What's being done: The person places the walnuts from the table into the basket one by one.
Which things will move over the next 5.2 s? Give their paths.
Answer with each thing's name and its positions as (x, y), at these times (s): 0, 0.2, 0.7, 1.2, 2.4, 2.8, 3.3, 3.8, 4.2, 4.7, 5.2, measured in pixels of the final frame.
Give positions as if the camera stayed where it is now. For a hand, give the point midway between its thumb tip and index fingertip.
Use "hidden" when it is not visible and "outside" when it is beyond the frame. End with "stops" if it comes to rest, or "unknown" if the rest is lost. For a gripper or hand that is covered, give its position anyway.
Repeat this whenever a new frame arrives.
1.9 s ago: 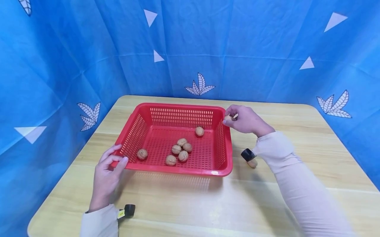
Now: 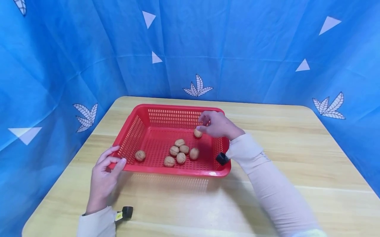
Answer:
light brown walnut: (249, 163) (249, 163) (249, 163) (249, 163) (249, 162) (250, 158) (247, 144) (240, 131) (232, 124) (218, 121) (208, 124)
right hand: (196, 127) (200, 126) (213, 124) (231, 129) (247, 164) (247, 159) (242, 144) (236, 132) (229, 125) (213, 123) (203, 125)

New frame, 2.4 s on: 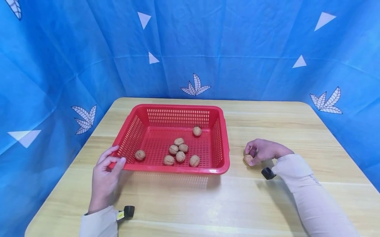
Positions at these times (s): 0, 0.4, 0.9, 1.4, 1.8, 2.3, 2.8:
light brown walnut: (248, 159) (249, 155) (245, 141) (238, 128) (230, 121) (216, 119) (206, 122)
right hand: (246, 161) (246, 156) (241, 142) (235, 130) (227, 122) (212, 121) (201, 123)

